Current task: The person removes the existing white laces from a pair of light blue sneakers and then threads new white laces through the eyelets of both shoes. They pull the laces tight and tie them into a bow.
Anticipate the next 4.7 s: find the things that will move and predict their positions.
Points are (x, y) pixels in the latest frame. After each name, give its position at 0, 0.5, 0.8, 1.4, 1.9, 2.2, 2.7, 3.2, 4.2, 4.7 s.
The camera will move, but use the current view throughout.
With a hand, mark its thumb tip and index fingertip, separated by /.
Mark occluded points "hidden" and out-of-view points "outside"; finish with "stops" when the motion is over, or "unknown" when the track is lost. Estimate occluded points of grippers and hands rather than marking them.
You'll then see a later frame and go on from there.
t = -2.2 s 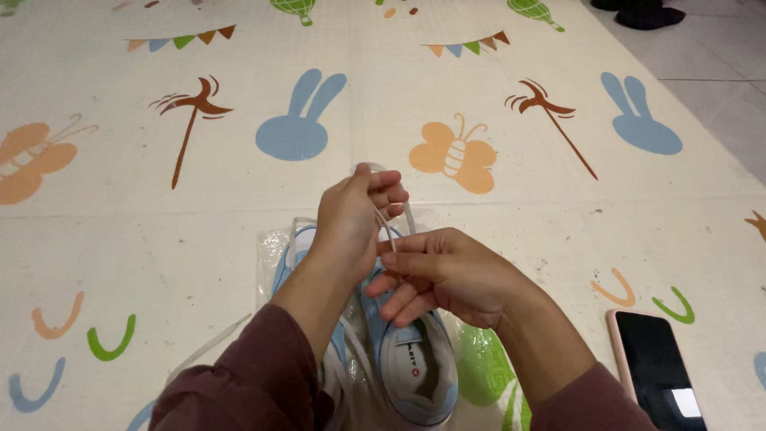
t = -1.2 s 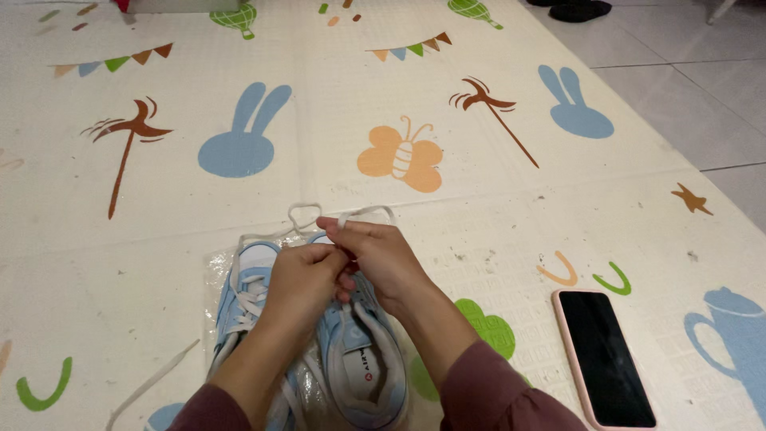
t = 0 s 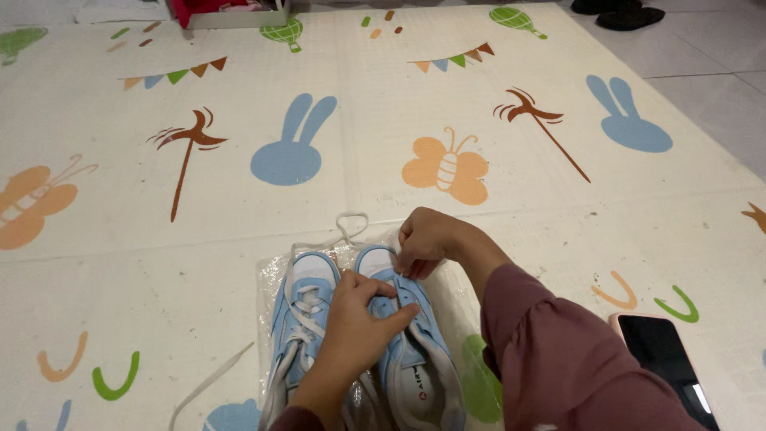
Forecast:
white shoelace: (359, 233) (360, 234) (358, 235) (355, 237) (348, 233) (347, 234) (344, 235) (344, 239) (342, 240) (349, 232)
light blue sneaker: (405, 341) (407, 341) (406, 345) (405, 347) (401, 340) (394, 343) (381, 342) (383, 343) (394, 345) (396, 344)
left hand: (416, 312)/(391, 299) (431, 348)/(390, 296) (428, 348)/(391, 295) (427, 346)/(389, 294) (427, 344)/(387, 292) (423, 343)/(378, 286) (417, 341)/(365, 279) (414, 338)/(364, 274) (411, 310)/(384, 297) (399, 302)/(369, 288)
right hand: (399, 271)/(406, 260) (392, 265)/(401, 264) (394, 268)/(404, 264) (394, 263)/(397, 260) (397, 264)/(395, 255) (393, 271)/(406, 253) (398, 283)/(421, 271) (388, 283)/(411, 271) (393, 273)/(399, 270) (383, 274)/(402, 254)

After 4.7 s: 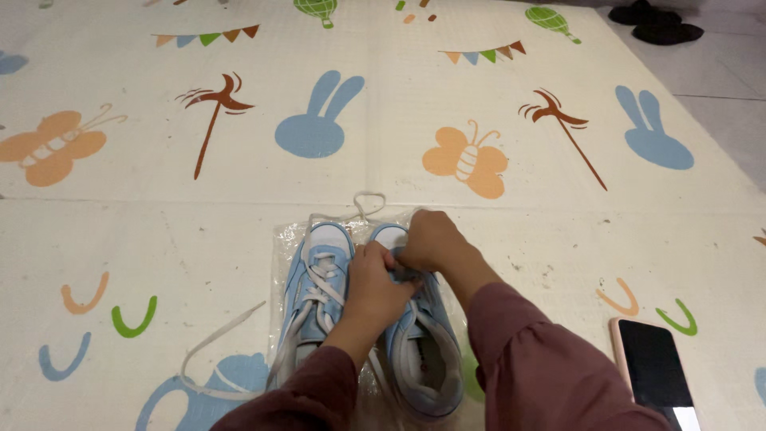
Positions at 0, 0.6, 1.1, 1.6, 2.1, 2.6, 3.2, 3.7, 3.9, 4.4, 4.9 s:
white shoelace: (373, 213) (373, 223) (429, 237) (437, 208) (374, 213) (401, 211) (302, 120) (318, 220) (354, 206) (367, 223) (344, 101)
light blue sneaker: (413, 321) (419, 329) (415, 337) (415, 337) (406, 309) (402, 323) (398, 327) stops
left hand: (416, 283)/(390, 267) (419, 275)/(415, 269) (458, 263)/(448, 271) (430, 205)/(420, 163) (373, 245)/(398, 221) (394, 199)/(374, 206) outside (394, 47)/(402, 78) (445, 86)/(439, 114) (357, 115)/(382, 130) outside/(338, 5)
right hand: (403, 257)/(422, 239) (411, 255)/(414, 260) (430, 260)/(425, 263) (459, 98)/(493, 145) (388, 264)/(419, 254) (377, 278)/(416, 232) (407, 200)/(421, 182) (340, 176)/(336, 212) (400, 157)/(384, 170) (418, 131)/(395, 159) (411, 154)/(398, 188)

